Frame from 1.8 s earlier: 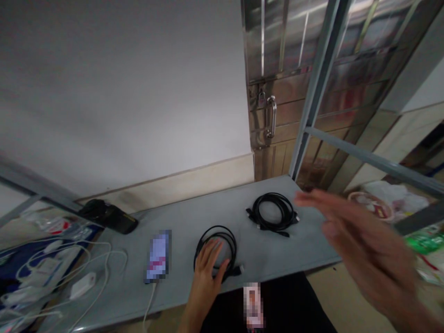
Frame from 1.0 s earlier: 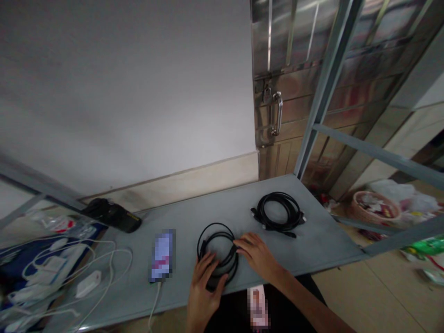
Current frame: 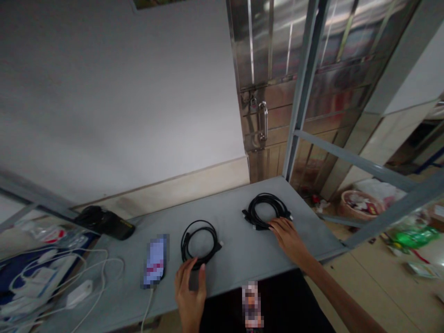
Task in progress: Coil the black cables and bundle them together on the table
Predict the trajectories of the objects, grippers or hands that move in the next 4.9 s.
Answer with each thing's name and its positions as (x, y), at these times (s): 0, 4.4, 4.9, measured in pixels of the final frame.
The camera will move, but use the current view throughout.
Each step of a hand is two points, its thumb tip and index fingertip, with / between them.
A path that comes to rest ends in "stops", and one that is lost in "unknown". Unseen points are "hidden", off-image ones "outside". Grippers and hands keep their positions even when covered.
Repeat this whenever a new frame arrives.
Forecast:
black coiled cable: (267, 211) (260, 286) (254, 319)
right hand: (272, 229)/(266, 225) (267, 286)/(264, 300) (268, 300)/(271, 325)

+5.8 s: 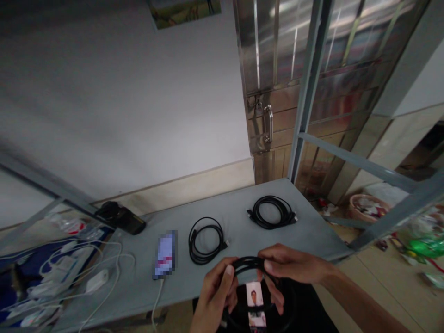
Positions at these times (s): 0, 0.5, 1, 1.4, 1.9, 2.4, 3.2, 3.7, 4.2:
black coiled cable: (255, 287) (207, 235) (208, 237) (207, 236) (205, 233) stops
left hand: (233, 267)/(242, 269) (201, 258)/(211, 248) (204, 257)/(213, 246) (209, 252)/(206, 248) (211, 248)/(202, 241) (207, 247)/(195, 234) (200, 246)/(193, 240) (195, 246)/(189, 242) (200, 261)/(193, 254)
right hand: (263, 261)/(262, 287) (223, 242)/(220, 245) (221, 251)/(219, 245) (236, 238)/(229, 226) (271, 228)/(270, 222) (272, 228)/(269, 225) (272, 227)/(269, 224) (274, 223)/(271, 224) unknown

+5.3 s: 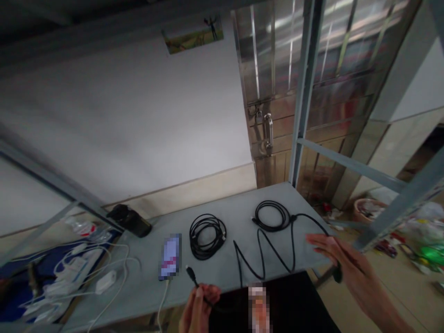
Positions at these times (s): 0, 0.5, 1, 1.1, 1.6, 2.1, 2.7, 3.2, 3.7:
black coiled cable: (264, 254) (269, 264) (258, 262) (251, 268) (248, 279) (224, 235) (206, 236) stops
right hand: (328, 242)/(313, 241) (396, 258)/(378, 256) (323, 264)/(308, 264) (299, 278)/(285, 275) (256, 320)/(254, 318) (227, 261)/(224, 260) (230, 241)/(224, 231) (268, 230)/(270, 230) (271, 229)/(270, 229)

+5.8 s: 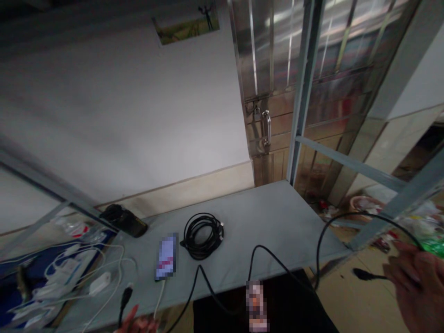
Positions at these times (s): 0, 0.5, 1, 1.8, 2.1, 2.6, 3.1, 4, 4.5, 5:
black coiled cable: hidden (266, 260) (246, 283) (231, 239) (228, 207) (206, 232) (208, 236) (249, 226) (261, 220) (262, 222)
stack of black coiled cables: hidden hidden hidden hidden hidden (204, 236) (206, 241) (248, 230) (260, 223) (261, 224)

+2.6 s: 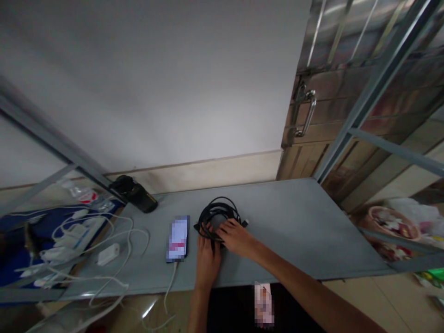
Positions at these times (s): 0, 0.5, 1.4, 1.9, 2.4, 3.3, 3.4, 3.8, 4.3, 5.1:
black coiled cable: (221, 219) (222, 224) (266, 220) (284, 217) stops
stack of black coiled cables: (219, 224) (222, 229) (266, 224) (284, 220) stops
left hand: (214, 239)/(213, 225) (206, 238)/(200, 229) (219, 239)/(214, 227) (220, 238)/(214, 227) (220, 238)/(214, 227) stops
right hand: (219, 240)/(217, 235) (217, 257)/(222, 240) (270, 250)/(273, 237) (285, 236)/(285, 210) (286, 228)/(276, 217) (323, 227)/(323, 221) stops

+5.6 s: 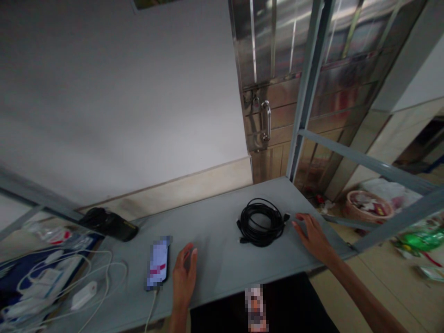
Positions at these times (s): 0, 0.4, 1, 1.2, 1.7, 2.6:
black coiled cable: (262, 221) (262, 221) (261, 219) (264, 214) (264, 208) (282, 196)
stack of black coiled cables: (262, 224) (262, 224) (261, 222) (263, 217) (263, 211) (260, 220)
left hand: (194, 252)/(191, 246) (194, 252)/(191, 246) (194, 253)/(192, 247) (194, 253)/(191, 246) (195, 253)/(192, 247) (202, 279)/(203, 270)
right hand: (294, 224)/(295, 219) (292, 226)/(293, 216) (251, 239)/(256, 230) (253, 231)/(258, 223) (257, 211)/(260, 210) (270, 200)/(272, 204)

